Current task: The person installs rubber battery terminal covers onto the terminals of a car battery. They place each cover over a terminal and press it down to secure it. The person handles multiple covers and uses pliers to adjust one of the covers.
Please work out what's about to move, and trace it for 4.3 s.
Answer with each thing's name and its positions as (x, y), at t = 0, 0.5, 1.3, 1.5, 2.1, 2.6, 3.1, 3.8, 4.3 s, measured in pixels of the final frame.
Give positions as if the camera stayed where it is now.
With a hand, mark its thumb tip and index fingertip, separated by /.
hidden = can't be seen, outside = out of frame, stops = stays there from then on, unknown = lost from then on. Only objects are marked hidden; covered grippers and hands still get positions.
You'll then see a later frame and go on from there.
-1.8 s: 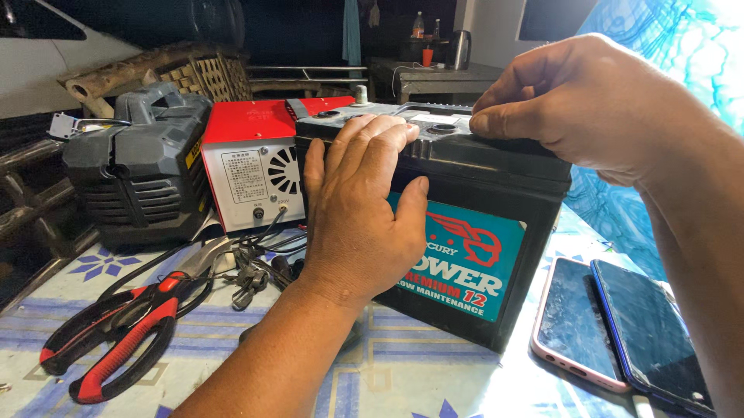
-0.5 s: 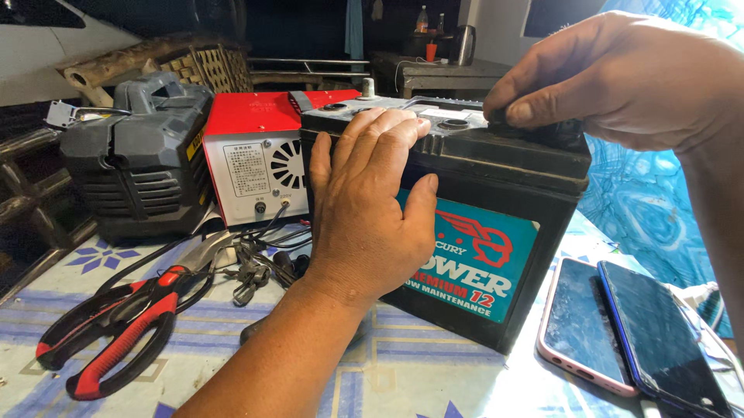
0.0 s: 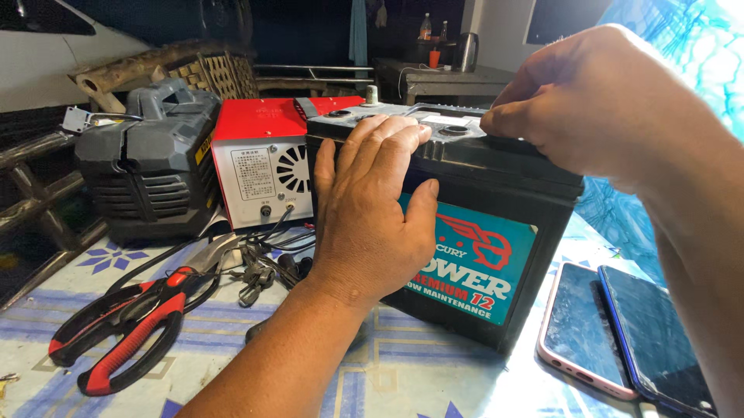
left hand: (432, 188)/(423, 128) (430, 189)/(423, 130) (428, 188)/(422, 129) (429, 188)/(423, 130) (434, 185)/(424, 128) (450, 105)/(446, 108) (491, 120)/(485, 120) (507, 129)/(497, 89) (421, 65)/(403, 73)
right hand: (496, 124)/(508, 118) (515, 117)/(496, 110) (506, 122)/(500, 119) (502, 124)/(511, 120) (500, 118)/(500, 108) (479, 46)/(468, 42) (502, 90)/(487, 87) (503, 85)/(480, 78) (495, 80)/(488, 89)

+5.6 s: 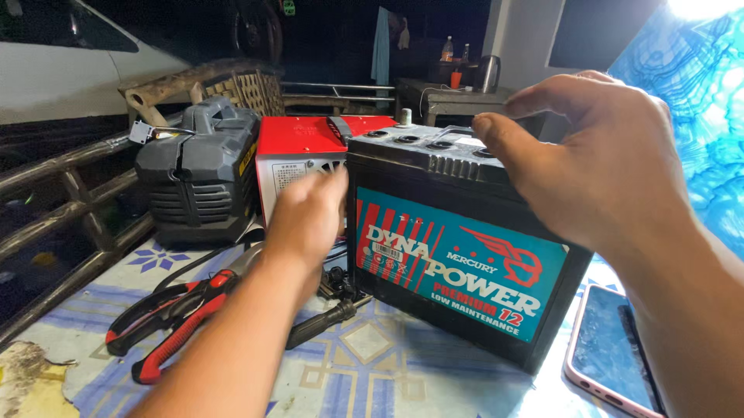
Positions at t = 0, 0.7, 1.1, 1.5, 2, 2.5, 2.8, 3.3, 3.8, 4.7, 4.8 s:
bunch of metal keys: (334, 282) (323, 271) (327, 273) (323, 279) (309, 280) (303, 282) (313, 279) (308, 284) (306, 283) (311, 278) (310, 278)
left hand: (342, 175)/(358, 192) (305, 272)/(304, 273) (315, 285)/(313, 276) (310, 282)/(306, 281) (293, 276)/(290, 263) (291, 278)/(292, 270) (310, 288)/(310, 278) (321, 288)/(317, 284) (309, 281)/(311, 281) (298, 281)/(298, 276) (290, 274)/(288, 269)
right hand: (483, 126)/(510, 112) (338, 308)/(341, 265) (323, 306)/(326, 271) (326, 297)/(323, 272) (325, 306)/(322, 271) (332, 306)/(319, 282) (326, 294)/(323, 251) (323, 294)/(321, 237) (315, 294)/(310, 269) (337, 312)/(323, 281) (338, 311)/(324, 280)

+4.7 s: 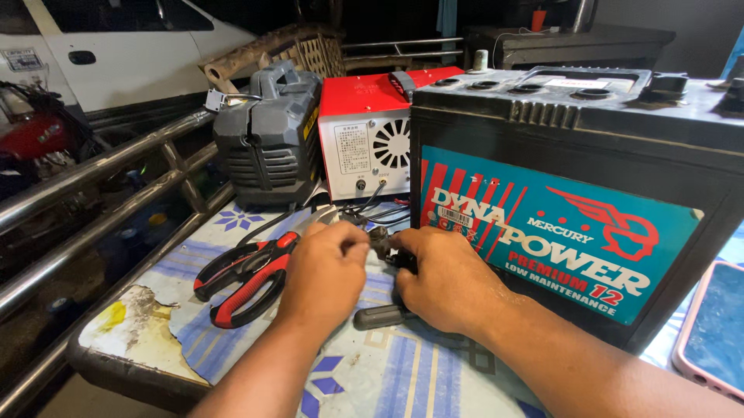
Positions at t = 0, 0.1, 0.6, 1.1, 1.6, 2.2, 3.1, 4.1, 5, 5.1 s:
bunch of metal keys: (379, 242) (378, 241) (386, 243) (393, 238) (392, 254) (392, 246) stops
left hand: (364, 246)/(363, 241) (356, 239)/(353, 234) (383, 245)/(380, 245) (392, 251)/(384, 251) (387, 245)/(385, 247) (388, 250)/(387, 252) (384, 250)/(383, 250) (391, 251)/(389, 256) (384, 247)/(385, 254) (384, 249)/(384, 257)
right hand: (405, 278)/(389, 247) (406, 278)/(390, 246) (394, 241)/(384, 235) (404, 225)/(400, 234) (398, 240)/(392, 232) (396, 239)/(397, 242) (409, 221)/(402, 228) (396, 235)/(397, 251) (393, 242)/(390, 253) (395, 241)/(391, 253)

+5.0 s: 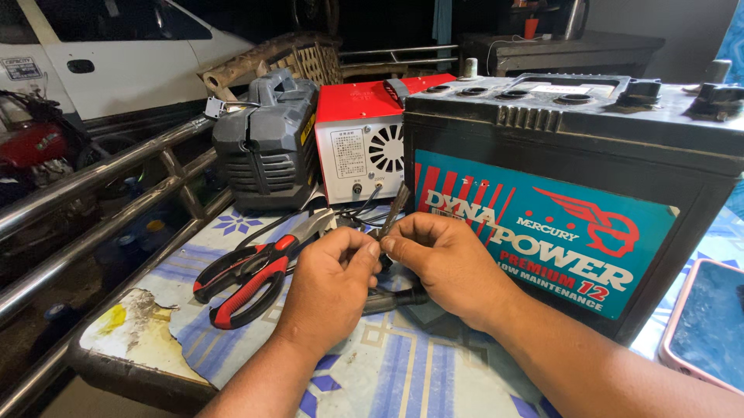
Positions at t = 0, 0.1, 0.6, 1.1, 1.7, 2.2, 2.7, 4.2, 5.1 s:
bunch of metal keys: (384, 242) (384, 242) (383, 245) (386, 243) (384, 244) (382, 246) (375, 244) (370, 253) (371, 246)
left hand: (377, 247)/(379, 255) (378, 249)/(378, 257) (372, 243)/(378, 261) (382, 250)/(383, 263) (379, 248)/(383, 264) (376, 251)/(378, 263) (357, 240)/(361, 253) (368, 222)/(380, 226) (359, 246)/(367, 243)
right hand: (386, 242)/(384, 253) (388, 241)/(385, 253) (389, 241)/(385, 248) (390, 241)/(386, 254) (389, 243)/(386, 259) (387, 244)/(385, 260) (402, 239)/(396, 247) (366, 243)/(368, 260) (390, 279)/(375, 260)

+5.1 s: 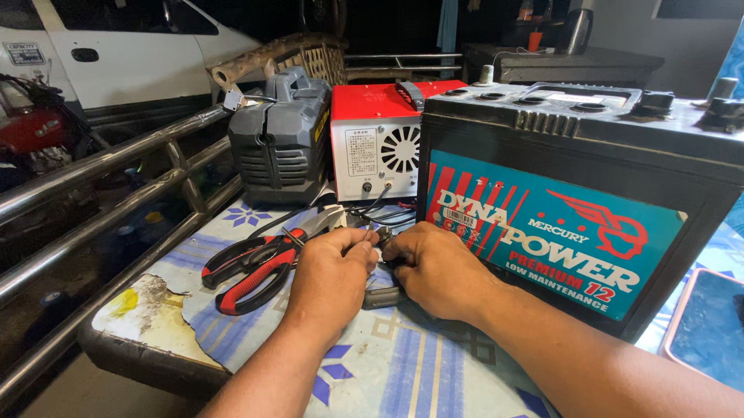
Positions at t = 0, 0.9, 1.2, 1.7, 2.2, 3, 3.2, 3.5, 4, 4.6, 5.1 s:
bunch of metal keys: (381, 242) (400, 238) (396, 242) (385, 239) (379, 240) (358, 239) (361, 241) (357, 226) (392, 208) (387, 232) (386, 245)
red and black pliers: (270, 258) (270, 258) (270, 258) (270, 258) (262, 258) (257, 251) (269, 257) (254, 253) (277, 269) stops
left hand: (370, 241)/(378, 238) (395, 237)/(399, 240) (393, 239)/(397, 241) (355, 226)/(354, 218) (331, 264)/(333, 251) (302, 243)/(290, 225) (316, 254)/(310, 237) (307, 238)/(299, 221) (379, 223)/(377, 209) (381, 229)/(382, 240) (379, 232)/(382, 245)
right hand: (399, 274)/(384, 256) (408, 246)/(399, 232) (405, 240)/(398, 234) (405, 249)/(400, 242) (406, 261)/(395, 251) (386, 252)/(380, 236) (382, 252)/(370, 228) (377, 243)/(370, 224) (402, 224)/(392, 225) (397, 239)/(389, 229) (396, 241)/(393, 231)

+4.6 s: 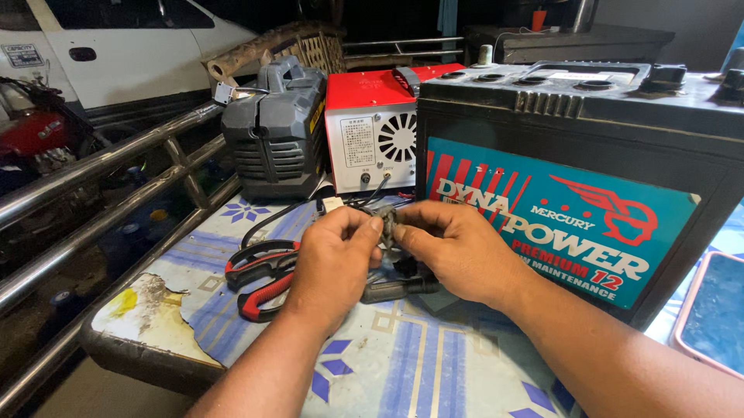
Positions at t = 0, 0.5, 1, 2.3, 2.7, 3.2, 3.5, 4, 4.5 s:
bunch of metal keys: (387, 226) (386, 240) (393, 228) (380, 245) (366, 246) (377, 229) (390, 223) stops
left hand: (380, 224)/(381, 235) (378, 227)/(382, 240) (396, 239)/(389, 239) (359, 235)/(373, 232) (352, 227)/(363, 222) (353, 226)/(362, 219) (386, 239)/(375, 223) (385, 236)/(384, 239) (378, 235)/(378, 234)
right hand: (397, 233)/(389, 223) (396, 235)/(393, 225) (400, 238)/(396, 205) (397, 243)/(381, 218) (384, 261)/(372, 221) (396, 230)/(387, 204) (408, 215)/(397, 198) (401, 219)/(392, 205) (396, 232)/(401, 222)

